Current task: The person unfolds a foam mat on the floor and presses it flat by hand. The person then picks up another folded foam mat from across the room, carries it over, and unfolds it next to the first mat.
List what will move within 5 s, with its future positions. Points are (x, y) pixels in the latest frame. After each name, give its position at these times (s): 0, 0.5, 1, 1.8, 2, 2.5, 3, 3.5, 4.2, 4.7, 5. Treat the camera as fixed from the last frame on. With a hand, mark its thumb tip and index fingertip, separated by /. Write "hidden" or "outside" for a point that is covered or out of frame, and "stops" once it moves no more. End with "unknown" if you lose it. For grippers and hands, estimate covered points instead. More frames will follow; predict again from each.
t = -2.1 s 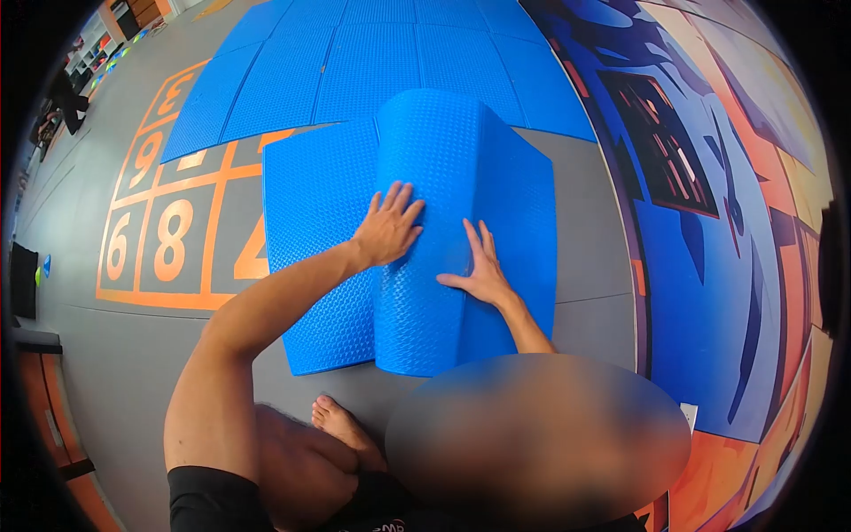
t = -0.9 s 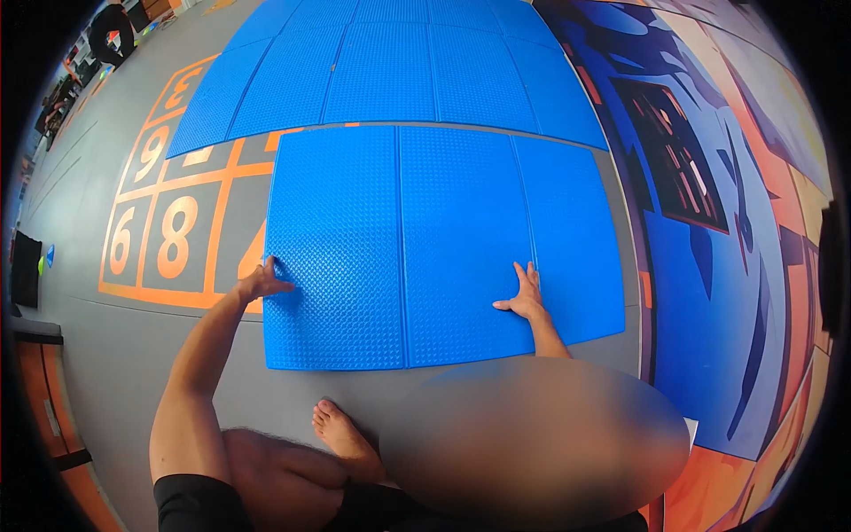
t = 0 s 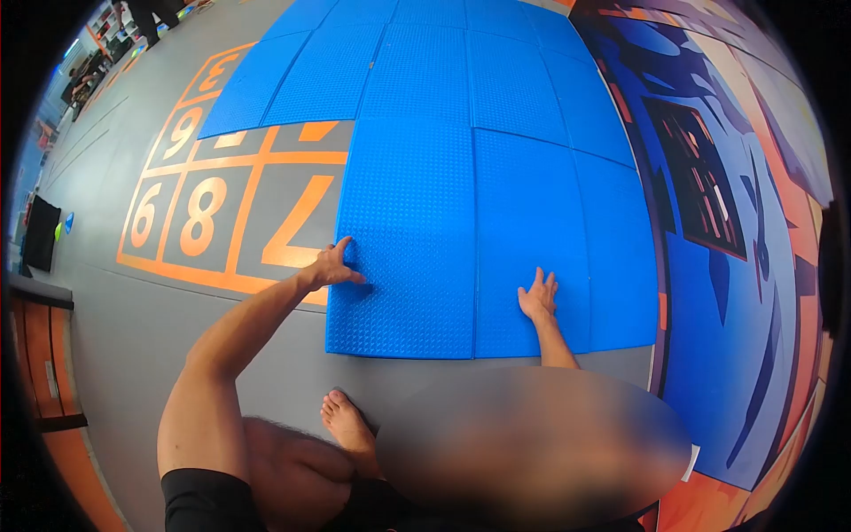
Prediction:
blue folding foam mat: (499, 239) (461, 244) (480, 237) (475, 238) (458, 237) (418, 235) (397, 236) (389, 237) (385, 235) (407, 235) (410, 230)
left hand: (362, 283)/(347, 236) (343, 246)/(337, 201) (417, 267)/(433, 214) (333, 287)/(346, 257) (314, 288)/(323, 254) (294, 280)/(298, 251) (307, 295)/(306, 263) (297, 297)/(297, 270) (344, 286)/(330, 250) (342, 300)/(324, 259) (340, 304)/(354, 240)
right hand: (518, 289)/(539, 267) (407, 232)/(423, 191) (417, 260)/(416, 202) (468, 249)/(473, 201) (455, 248)/(459, 202) (418, 241)/(413, 191) (410, 250)/(405, 208) (352, 257)/(360, 220) (381, 269)/(382, 232) (454, 310)/(468, 262) (454, 311)/(466, 262)

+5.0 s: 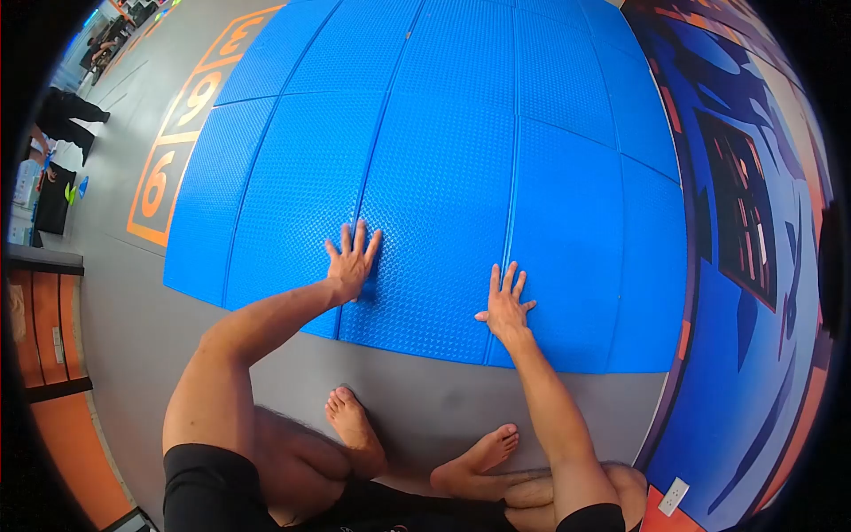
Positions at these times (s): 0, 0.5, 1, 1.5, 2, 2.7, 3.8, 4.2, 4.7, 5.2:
blue folding foam mat: (439, 226) (440, 190) (443, 176) (442, 176) (442, 175) (443, 173) (437, 191) (406, 192) stops
right hand: (476, 319)/(496, 268) (481, 317)/(492, 250) stops

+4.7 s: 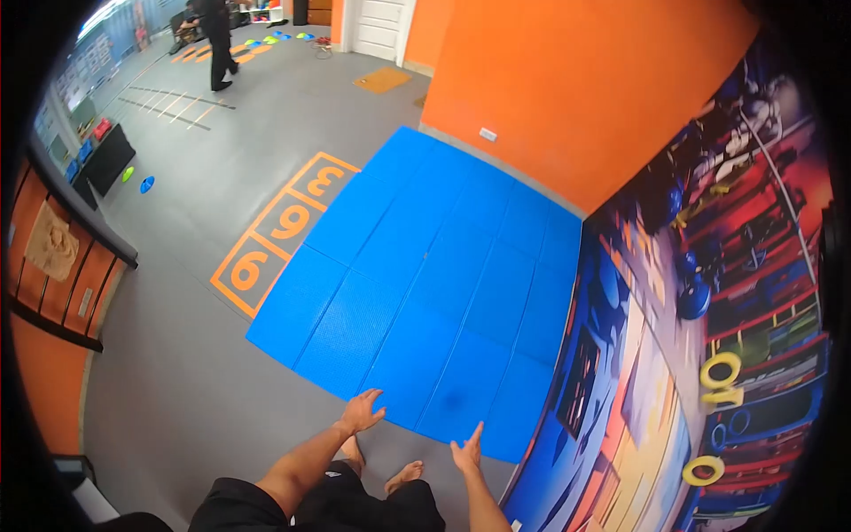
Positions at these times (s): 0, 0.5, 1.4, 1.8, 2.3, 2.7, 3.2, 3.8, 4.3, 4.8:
left hand: (385, 408)/(380, 391) (323, 426)/(302, 405) outside outside outside unknown
right hand: (451, 443)/(484, 422) (458, 453)/(489, 422) (383, 502)/(368, 479) outside outside outside unknown

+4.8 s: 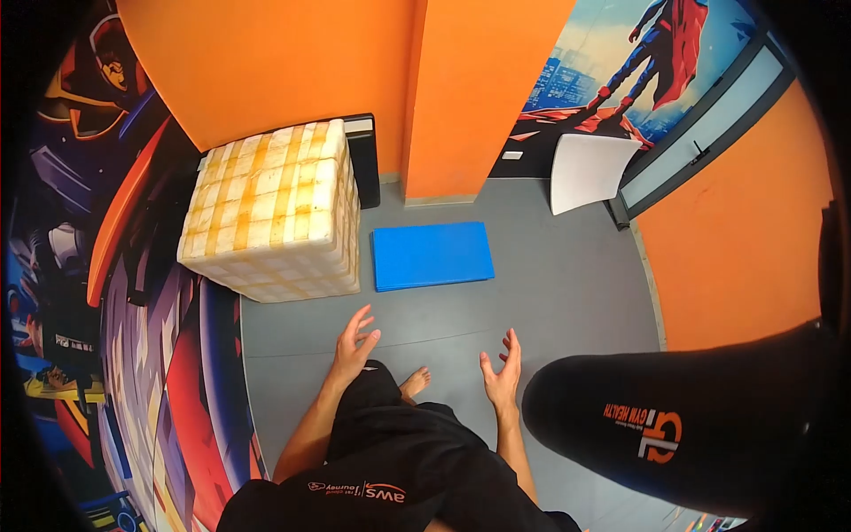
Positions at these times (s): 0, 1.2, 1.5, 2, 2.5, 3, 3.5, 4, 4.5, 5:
blue folding foam mat: (432, 254) (432, 254) (432, 254) (434, 255) (445, 259) (474, 236) (511, 241) (490, 345) (362, 484) (349, 522)
left hand: (377, 331)/(367, 306) (422, 231)/(407, 224) (412, 251)/(398, 245) (396, 268)/(373, 267) (397, 265)/(386, 263) (407, 220)/(397, 203) (435, 184)/(441, 165) (455, 243)/(474, 229) (405, 392)/(430, 389) (411, 469)/(434, 472)
right hand: (484, 356)/(512, 330) (515, 241)/(529, 231) (496, 263)/(509, 259) (482, 271)/(494, 267) (497, 277)/(505, 278) (534, 277)/(545, 266) (526, 333)/(541, 336) (427, 438)/(440, 455) (258, 500)/(260, 516) (248, 512)/(247, 524)

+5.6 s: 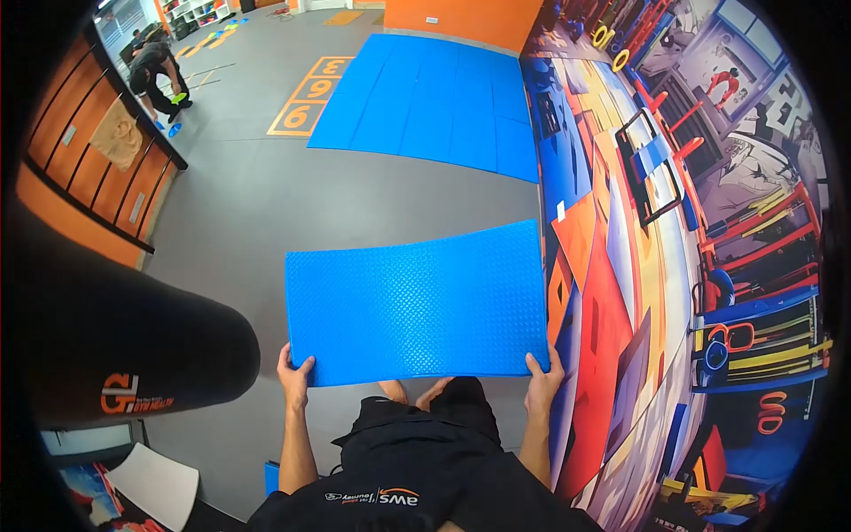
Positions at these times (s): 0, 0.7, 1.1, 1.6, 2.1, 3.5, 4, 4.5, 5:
blue folding foam mat: (418, 310) (479, 234) (482, 220) (460, 164) (445, 157) (439, 202) stops
left hand: (314, 358)/(297, 341) (381, 279)/(364, 261) (401, 256)/(384, 241) (383, 193)/(372, 183) (373, 181)/(364, 174) (406, 218)/(388, 210) stops
right hand: (527, 356)/(542, 339) (573, 261)/(579, 252) (571, 240)/(574, 235) (548, 180)/(552, 177) (517, 173)/(527, 170) (484, 210)/(495, 217) stops

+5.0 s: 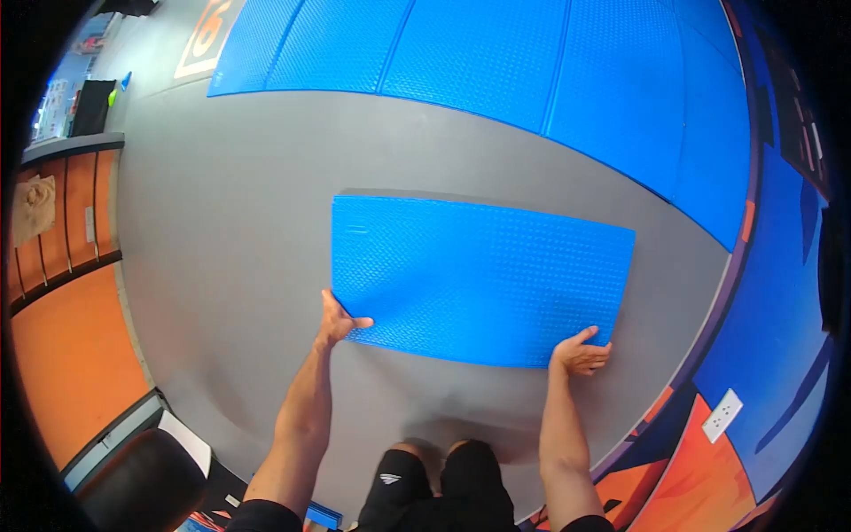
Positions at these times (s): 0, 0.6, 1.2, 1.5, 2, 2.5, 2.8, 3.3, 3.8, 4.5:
blue folding foam mat: (479, 279) (474, 284) (445, 300) (435, 290) (429, 303) (381, 301) (358, 332) (486, 383) (534, 352) (509, 321)
left hand: (374, 320)/(343, 289) (373, 322)/(342, 292) (406, 370)/(380, 334) (422, 378)/(391, 340) (411, 379)/(382, 350) (344, 372)/(324, 358) (307, 402)/(292, 380) (425, 504)/(414, 476) (562, 459)/(555, 420) (343, 355)/(312, 338)
right hand: (596, 327)/(611, 345) (594, 325)/(609, 341) (497, 395)/(505, 396) (463, 398)/(471, 403) (514, 388)/(551, 366) (433, 412)/(467, 390) (424, 421)/(443, 412) (539, 467)/(555, 459) (602, 457)/(620, 454) (510, 407)/(551, 385)

